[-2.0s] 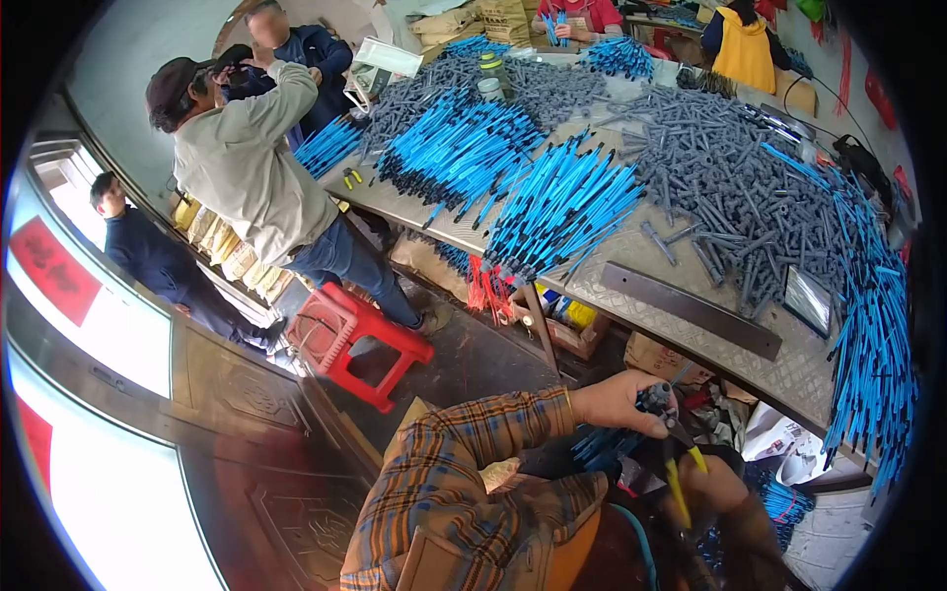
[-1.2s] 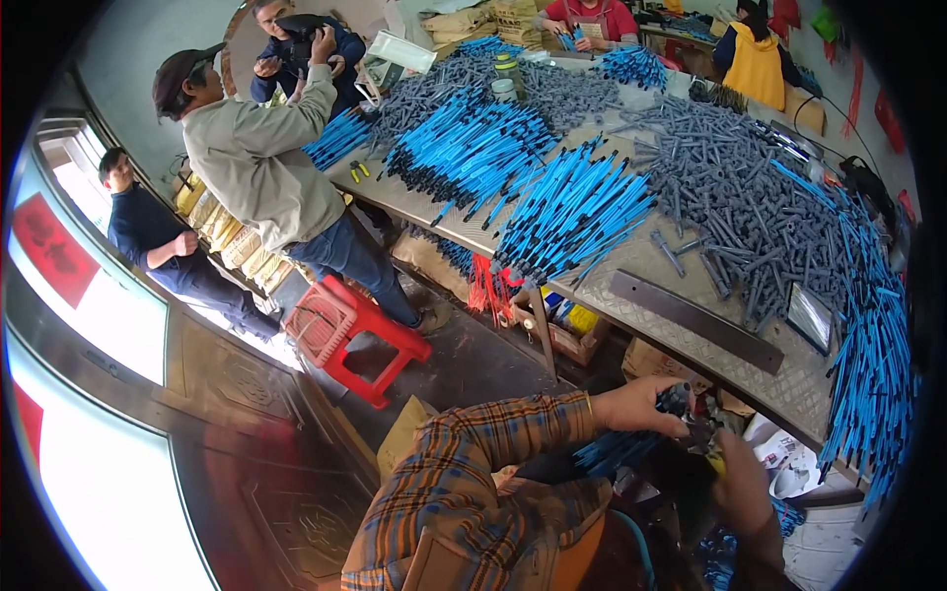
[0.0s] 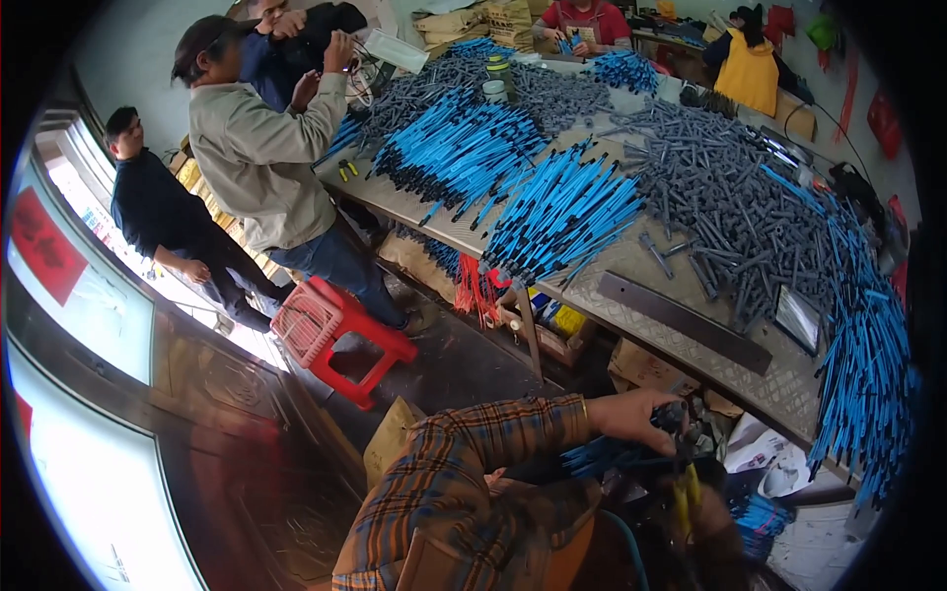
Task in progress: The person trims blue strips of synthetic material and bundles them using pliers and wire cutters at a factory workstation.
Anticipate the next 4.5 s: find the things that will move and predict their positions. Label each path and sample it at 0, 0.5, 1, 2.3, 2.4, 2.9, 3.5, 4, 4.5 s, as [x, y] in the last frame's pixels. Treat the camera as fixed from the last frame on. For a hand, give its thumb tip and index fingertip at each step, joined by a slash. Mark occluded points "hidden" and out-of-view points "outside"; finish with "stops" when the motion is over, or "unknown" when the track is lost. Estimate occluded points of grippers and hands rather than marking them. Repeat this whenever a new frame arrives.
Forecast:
yellow-handled pliers: [687, 488] [685, 468] [708, 461] [690, 467] [687, 464] [701, 463] [690, 465] [699, 455] [709, 425]
bundle of blue ribs with black tips: [616, 448] [616, 450] [617, 450] [613, 446] [611, 447] [627, 445] [606, 450] [607, 450] [632, 419]
left hand: [665, 459]/[680, 435] [668, 452]/[683, 426] [673, 446]/[686, 422] [655, 447]/[671, 425] [654, 446]/[671, 422] [648, 453]/[668, 427] [653, 449]/[670, 426] [666, 445]/[667, 425] [638, 394]/[657, 394]
right hand: [677, 517]/[679, 476] [681, 496]/[681, 468] [695, 477]/[702, 448] [685, 485]/[680, 492] [685, 485]/[680, 488] [687, 484]/[680, 489] [691, 481]/[684, 488] [694, 478]/[692, 478] [684, 456]/[681, 461]

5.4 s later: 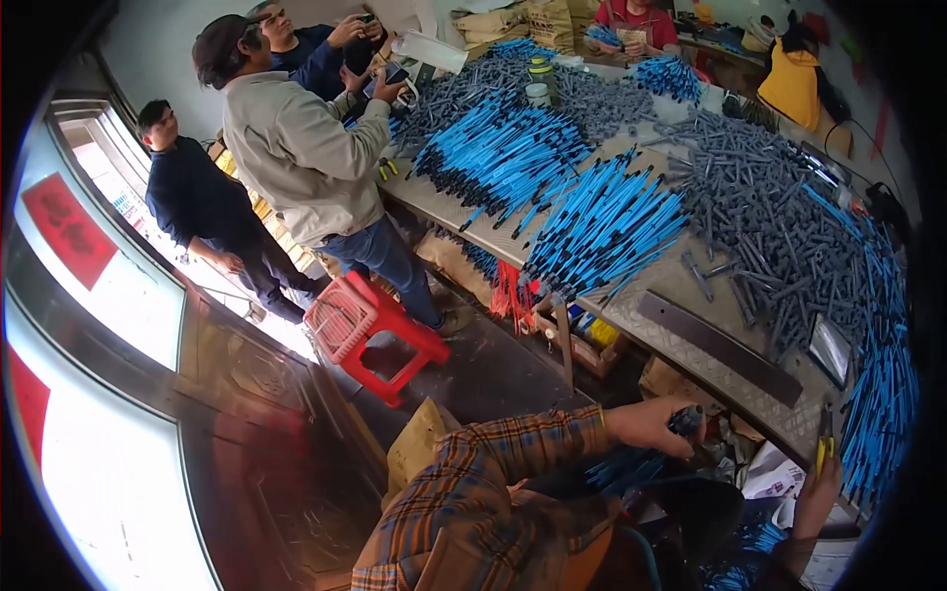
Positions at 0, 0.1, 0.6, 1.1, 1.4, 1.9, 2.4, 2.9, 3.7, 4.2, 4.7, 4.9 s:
bundle of blue ribs with black tips: [636, 462] [636, 464] [630, 455] [642, 420] [621, 415] [627, 472] [657, 508] [636, 498] [642, 483] stops
left hand: [687, 457]/[696, 441] [686, 459]/[694, 443] [683, 439]/[684, 424] [656, 315]/[665, 312] [583, 279]/[595, 292] [615, 348]/[620, 366] [631, 438]/[629, 447] [643, 486]/[630, 490] [664, 466]/[652, 478] [661, 477]/[651, 486] [650, 482]/[647, 484] [650, 477]/[645, 480]
right hand: [819, 472]/[832, 453] [818, 463]/[831, 443] [782, 470]/[795, 446] [650, 501]/[683, 447] [648, 481]/[691, 418] [641, 480]/[660, 440] [647, 542]/[649, 505] [629, 526]/[654, 436] [631, 498]/[639, 466] [627, 509]/[627, 486] stops

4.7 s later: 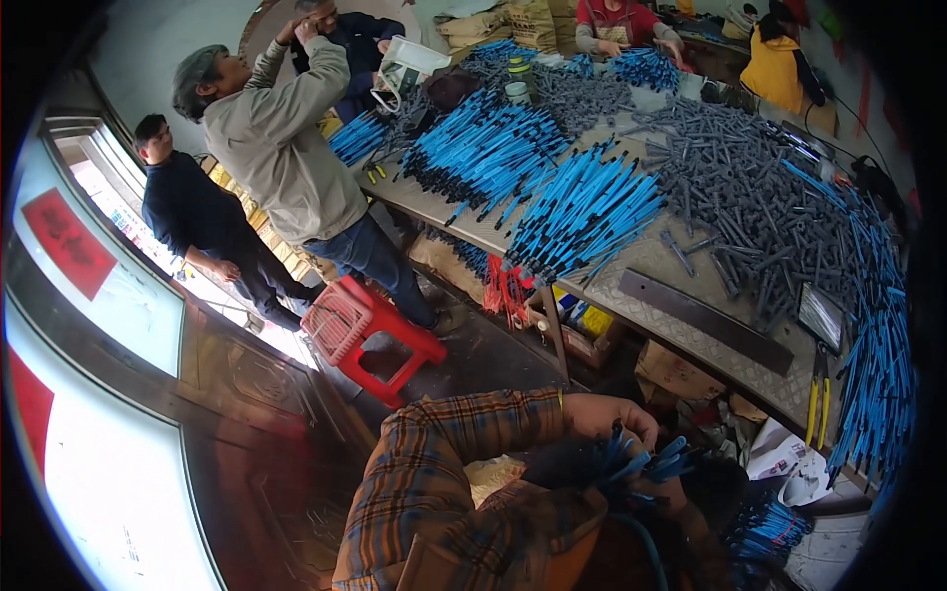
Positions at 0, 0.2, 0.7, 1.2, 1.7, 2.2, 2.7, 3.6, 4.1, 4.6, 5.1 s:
bundle of blue ribs with black tips: [636, 462] [634, 463] [635, 460] [642, 471] [623, 476] [627, 477] [649, 470] [617, 467] [616, 470] stops
grey plastic tube with notched hub: [678, 253] [678, 253] [678, 253] [678, 253] [678, 253] [678, 253] [671, 311] [634, 447] [631, 457] [625, 461] [634, 457]
left hand: [642, 456]/[640, 458] [642, 451]/[638, 454] [649, 450]/[648, 458] [637, 458]/[644, 463] [626, 462]/[629, 465] [678, 347]/[678, 347] [685, 234]/[681, 220] [631, 448]/[647, 443] [624, 449]/[639, 450] [615, 457]/[634, 456] [612, 463]/[641, 448]

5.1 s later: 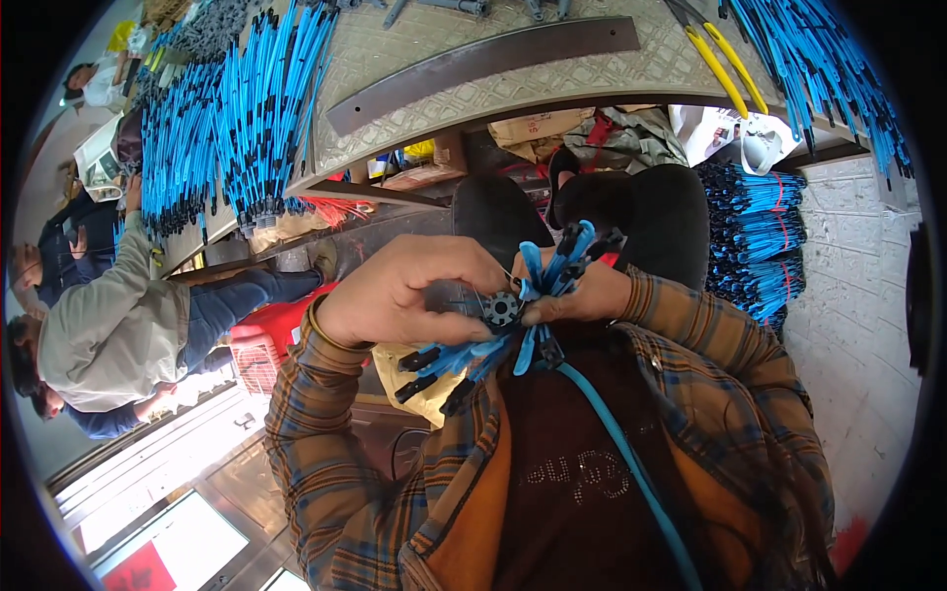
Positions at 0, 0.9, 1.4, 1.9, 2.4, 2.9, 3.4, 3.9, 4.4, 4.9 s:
bundle of blue ribs with black tips: [513, 328] [521, 335] [533, 338] [572, 313] [574, 304] [539, 204] [497, 179] [493, 184] [487, 192] [483, 210]
grey plastic tube with notched hub: [500, 309] [503, 320] [517, 329] hidden hidden hidden hidden hidden hidden hidden
left hand: [480, 338]/[498, 293] [506, 341]/[505, 302] [518, 353]/[518, 309] [529, 366]/[519, 310] [540, 348]/[556, 256] [468, 271]/[430, 216] [495, 218]/[461, 189] [493, 216]/[470, 192] [488, 214]/[467, 202] [482, 237]/[461, 214]
right hand: [524, 324]/[520, 299] [536, 301]/[521, 294] [542, 321]/[512, 282] [576, 270]/[561, 265] [575, 284]/[563, 284] [549, 211]/[534, 211] [511, 203]/[500, 188] [507, 215]/[498, 195] [499, 240]/[496, 211] [525, 244]/[507, 224]

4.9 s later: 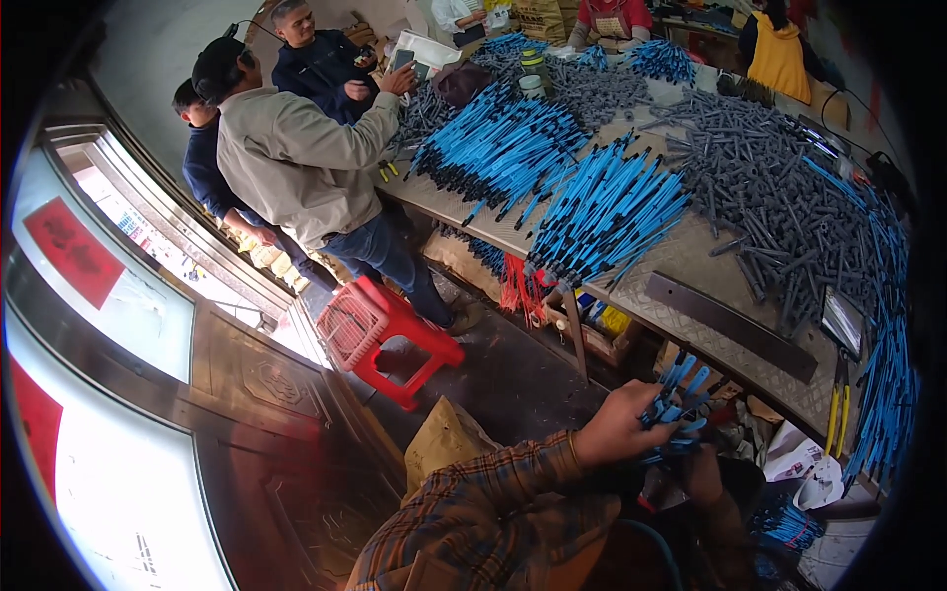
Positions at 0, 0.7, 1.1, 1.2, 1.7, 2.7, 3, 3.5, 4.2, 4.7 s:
yellow-handled pliers: [839, 409] [839, 409] [839, 409] [839, 409] [839, 409] [839, 409] [839, 409] [839, 400] [830, 439] [717, 453]
bundle of blue ribs with black tips: [675, 411] [650, 410] [636, 436] [634, 432] [665, 439] [675, 439] [681, 436] [684, 443] [673, 441] [654, 441]
grey plastic tube with notched hub: hidden hidden [629, 430] [626, 427] hidden hidden hidden hidden hidden [648, 434]
left hand: [669, 425]/[673, 404] [644, 440]/[655, 416] [644, 449]/[647, 429] [644, 445]/[645, 427] [656, 451]/[660, 430] [667, 452]/[673, 431] [672, 452]/[680, 432] [679, 454]/[681, 441] [671, 448]/[675, 434] [660, 449]/[675, 433]
right hand: [671, 448]/[668, 429] [648, 435]/[653, 424] [642, 443]/[646, 434] [643, 442]/[647, 433] [666, 462]/[666, 444] [683, 446]/[684, 449] [689, 446]/[690, 448] [839, 417]/[849, 401] [820, 456]/[823, 436] [742, 472]/[743, 452]

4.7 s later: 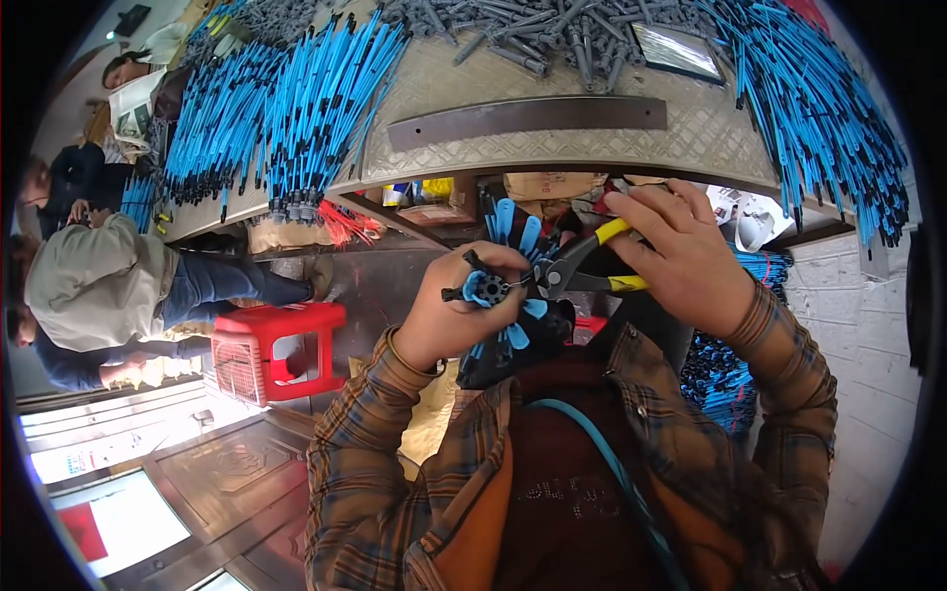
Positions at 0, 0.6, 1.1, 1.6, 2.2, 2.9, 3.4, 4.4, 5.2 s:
yellow-handled pliers: [595, 260] [570, 248] [594, 271] [584, 276] [607, 285] [607, 285] [632, 317] [616, 314] [604, 315]
bundle of blue ribs with black tips: [503, 293] [491, 274] [518, 271] [519, 260] [527, 258] [539, 264] [549, 282] [543, 274] [519, 299]
left hand: [518, 296]/[521, 270] [509, 286]/[500, 262] [530, 304]/[518, 269] [529, 309]/[531, 263] [535, 307]/[535, 263] [540, 310]/[539, 266] [546, 324]/[556, 279] [539, 319]/[548, 272] [536, 334]/[540, 284]
right hand: [644, 264]/[629, 243] [620, 259]/[609, 239] [625, 288]/[615, 276] [602, 302]/[579, 265] [614, 305]/[602, 273] [633, 308]/[605, 260] [654, 317]/[617, 328] [630, 341]/[606, 316] [616, 336]/[608, 326]

